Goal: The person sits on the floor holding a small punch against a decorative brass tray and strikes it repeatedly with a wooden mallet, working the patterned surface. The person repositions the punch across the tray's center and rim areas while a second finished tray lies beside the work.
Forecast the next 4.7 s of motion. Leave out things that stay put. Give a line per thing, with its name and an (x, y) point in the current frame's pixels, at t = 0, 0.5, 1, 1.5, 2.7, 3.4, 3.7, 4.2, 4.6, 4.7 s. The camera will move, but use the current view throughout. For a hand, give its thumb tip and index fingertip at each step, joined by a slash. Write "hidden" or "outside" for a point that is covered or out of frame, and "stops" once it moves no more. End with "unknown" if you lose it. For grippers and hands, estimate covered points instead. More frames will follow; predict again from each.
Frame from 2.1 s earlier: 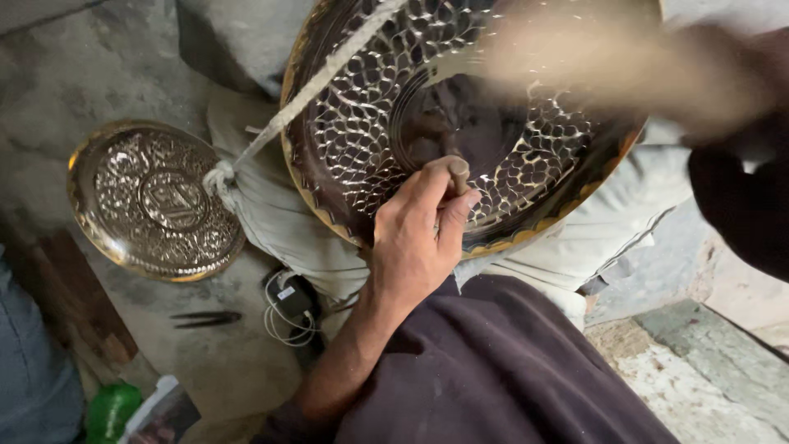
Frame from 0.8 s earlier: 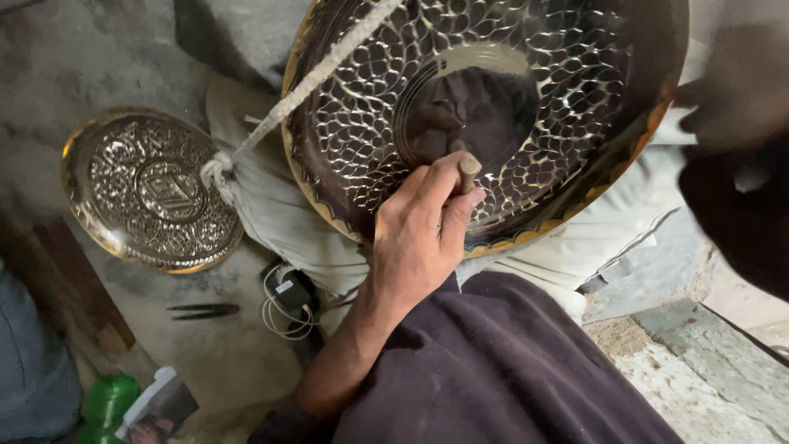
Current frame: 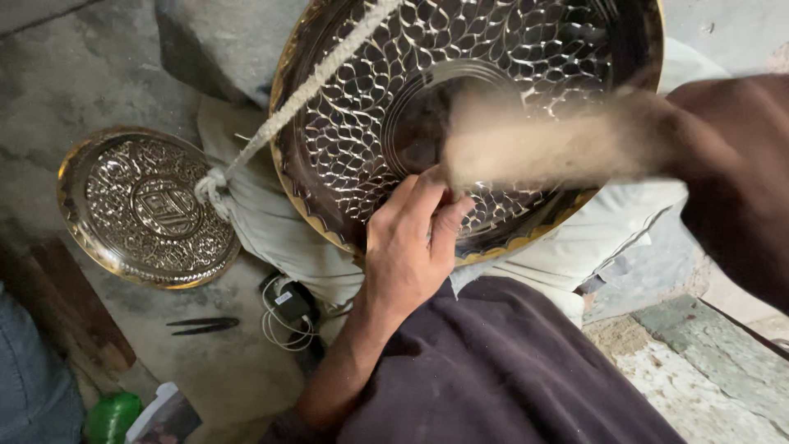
large patterned brass tray: (459, 111) (459, 111) (459, 111) (459, 111) (459, 111) (459, 111) (459, 111) (459, 111) (443, 104) (437, 101)
wooden mallet: (561, 146) (565, 145) (565, 153) (562, 157) (724, 150) (785, 59) (575, 143) (663, 179) (655, 194) (658, 194)
small metal punch: (455, 194) (452, 196) (451, 192) (447, 196) (244, 278) (463, 166) (462, 166) (281, 222) (270, 197) (276, 210)
left hand: (468, 195)/(460, 167) (465, 198)/(459, 169) (463, 198)/(459, 169) (460, 197)/(456, 165) (271, 273)/(238, 249) (471, 198)/(464, 163) (465, 196)/(463, 165) (320, 214)/(308, 197) (311, 202)/(278, 186) (324, 213)/(294, 201)
right hand: (687, 138)/(633, 104) (686, 144)/(645, 104) (677, 151)/(639, 105) (652, 148)/(636, 101) (649, 181)/(651, 176) (664, 190)/(715, 150) (647, 186)/(655, 157) (615, 216)/(643, 191) (611, 217)/(622, 203) (610, 217)/(621, 205)

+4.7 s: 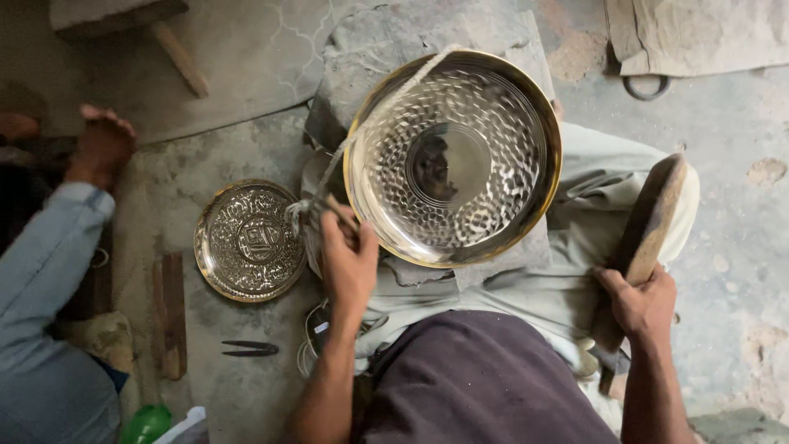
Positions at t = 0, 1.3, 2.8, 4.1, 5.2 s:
wooden mallet: (641, 249) (548, 136) (505, 146) (508, 149) (517, 172)
small metal punch: (341, 215) (442, 188) (443, 197) (446, 195) (459, 214)
left hand: (371, 222)/(354, 212) (463, 196)/(452, 182) (462, 195)/(453, 191) (461, 194)/(454, 190) (474, 218)/(461, 211)
right hand: (603, 267)/(616, 263) (600, 204)/(605, 140) (586, 140)/(557, 106) (596, 138)/(564, 108) (602, 173)/(553, 131)

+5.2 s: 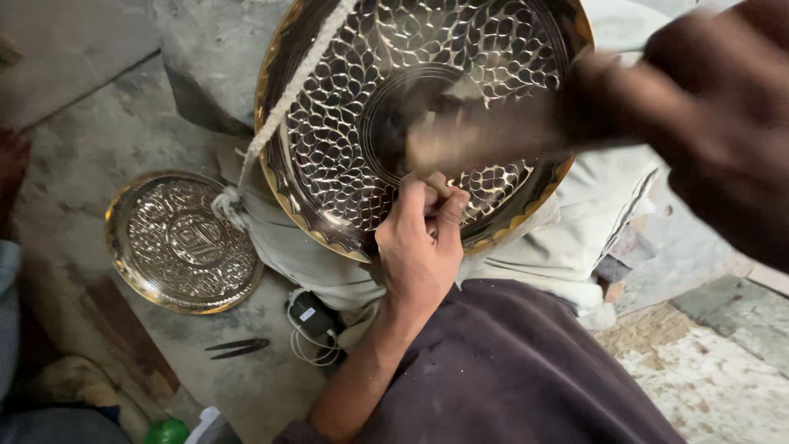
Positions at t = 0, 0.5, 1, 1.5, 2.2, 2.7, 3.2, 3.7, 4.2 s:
wooden mallet: (524, 130) (532, 136) (543, 145) (555, 158) (540, 49) (505, 74) (516, 124) (528, 120) (524, 125)
right hand: (660, 117)/(583, 56) (678, 118)/(600, 83) (666, 141)/(611, 93) (661, 157)/(621, 112) (646, 104)/(612, 15) (623, 85)/(543, 10) (634, 86)/(554, 37) (668, 77)/(568, 57) (652, 89)/(553, 59)

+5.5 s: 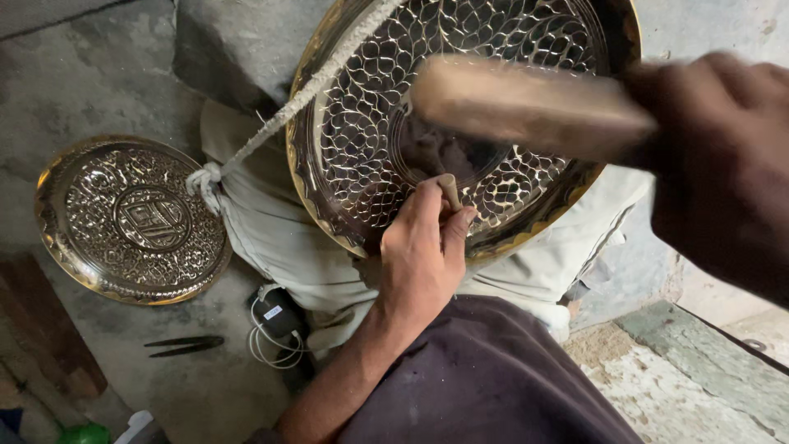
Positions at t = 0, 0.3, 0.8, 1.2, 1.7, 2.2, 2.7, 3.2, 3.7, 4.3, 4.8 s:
wooden mallet: (549, 111) (549, 133) (546, 157) (538, 152) (538, 150) (539, 139) (538, 146) (558, 159) (559, 139) (572, 146) (677, 252)
small metal punch: (451, 194) (451, 195) (451, 202) (448, 202) (447, 197) (449, 197) (450, 198) (452, 202) (453, 196) (451, 196) (162, 244)
left hand: (473, 210)/(453, 193) (472, 211)/(453, 192) (471, 212)/(450, 193) (468, 213)/(448, 200) (467, 212)/(448, 197) (466, 212)/(449, 192) (467, 212)/(449, 197) (466, 212)/(452, 194) (465, 212)/(453, 186) (463, 213)/(453, 185) (237, 228)/(188, 215)
right hand: (666, 149)/(622, 103) (663, 145)/(614, 99) (661, 159)/(628, 107) (663, 157)/(636, 111) (656, 154)/(619, 106) (656, 157)/(613, 104) (664, 159)/(604, 102) (677, 175)/(622, 129) (656, 162)/(623, 110) (660, 167)/(625, 123) (654, 208)/(659, 199)

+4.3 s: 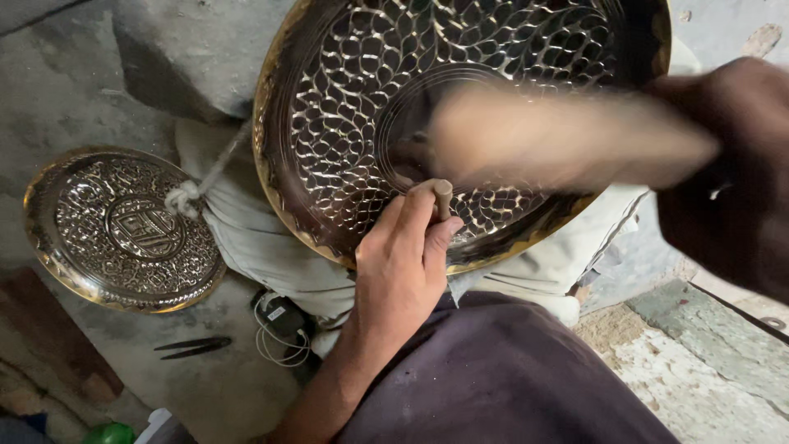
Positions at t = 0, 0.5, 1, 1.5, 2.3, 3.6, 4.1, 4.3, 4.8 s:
large patterned brass tray: (456, 120) (456, 120) (456, 120) (425, 106) (409, 132) (417, 130) stops
wooden mallet: (573, 138) (690, 236) (666, 198) (597, 83) (583, 41) (574, 108) (592, 108) (533, 159) (532, 115)
small metal punch: (443, 200) (129, 282) (188, 165) (366, 243) outside (434, 205) (416, 214) stops
white rope: (224, 158) (224, 158) (228, 151) (465, 122) (359, 103) stops
left hand: (456, 217)/(443, 188) (211, 255)/(156, 246) (231, 169)/(222, 163) (358, 281)/(349, 237) outside (457, 215)/(436, 191) (443, 219)/(420, 203) (443, 222)/(419, 206) (443, 223)/(418, 214)
right hand: (673, 159)/(633, 112) (666, 191)/(672, 180) (610, 248)/(619, 184) (556, 171)/(594, 122) (556, 154)/(605, 82) (633, 158)/(629, 89) (606, 154)/(571, 108) (600, 149)/(569, 104) (606, 141)/(562, 104)

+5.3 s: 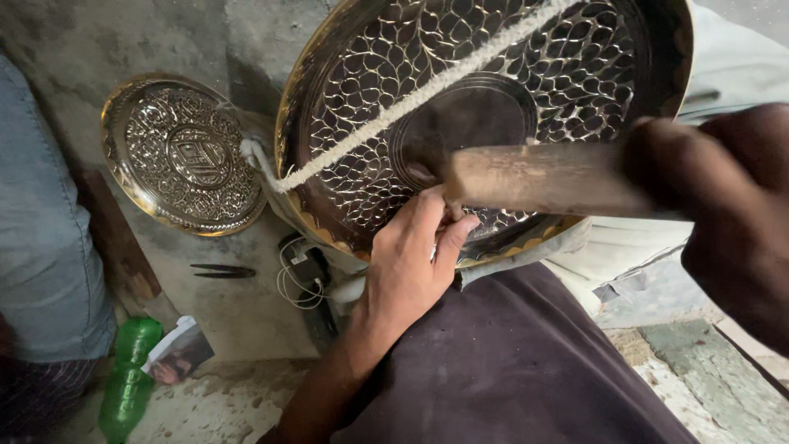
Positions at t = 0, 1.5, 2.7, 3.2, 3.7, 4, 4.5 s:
wooden mallet: (567, 179) (582, 156) (563, 190) (764, 179) (720, 190) (726, 199) (734, 122)
small metal punch: (455, 210) (456, 205) (463, 209) (386, 203) (463, 193) (474, 175) (468, 189)
left hand: (471, 220)/(452, 196) (472, 216)/(459, 193) (472, 216)/(464, 187) (420, 215)/(401, 184) (486, 207)/(468, 178) (501, 191)/(482, 162) (489, 203)/(474, 177)
right hand: (697, 185)/(644, 132) (688, 186)/(640, 147) (661, 198)/(633, 153) (697, 217)/(736, 191) (671, 205)/(702, 186) (675, 210)/(715, 182) (785, 170)/outside

